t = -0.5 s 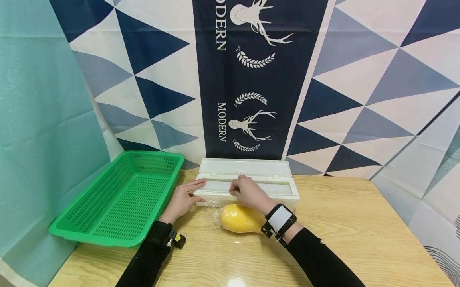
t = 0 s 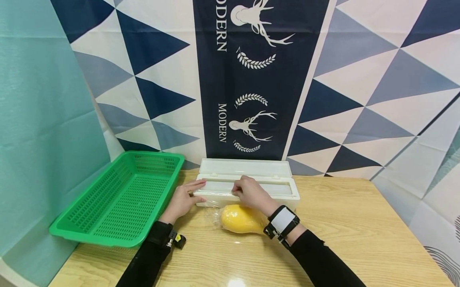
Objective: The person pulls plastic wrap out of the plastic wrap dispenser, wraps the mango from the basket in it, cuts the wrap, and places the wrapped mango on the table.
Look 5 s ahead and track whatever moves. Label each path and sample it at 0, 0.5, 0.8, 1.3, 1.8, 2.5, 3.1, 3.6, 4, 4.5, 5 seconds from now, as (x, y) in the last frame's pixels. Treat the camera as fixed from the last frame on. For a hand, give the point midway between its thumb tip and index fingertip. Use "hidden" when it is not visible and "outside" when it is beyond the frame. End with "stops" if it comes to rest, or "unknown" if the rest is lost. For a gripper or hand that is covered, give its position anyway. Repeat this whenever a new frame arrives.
right hand: (240, 193) (243, 193) (247, 193) (248, 193) (251, 193) (255, 193) (260, 194) (264, 194) (267, 195) (272, 195) (275, 195)

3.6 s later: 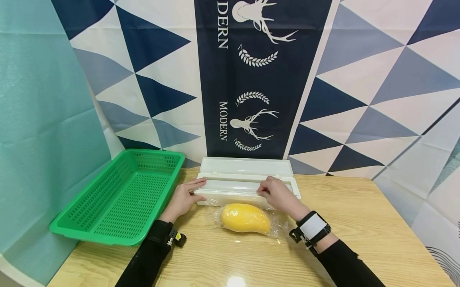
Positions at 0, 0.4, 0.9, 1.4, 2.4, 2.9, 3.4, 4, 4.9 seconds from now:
right hand: (265, 194) (269, 194) (273, 195) (277, 195) (287, 195) (290, 195) (294, 195) (297, 196) (301, 196)

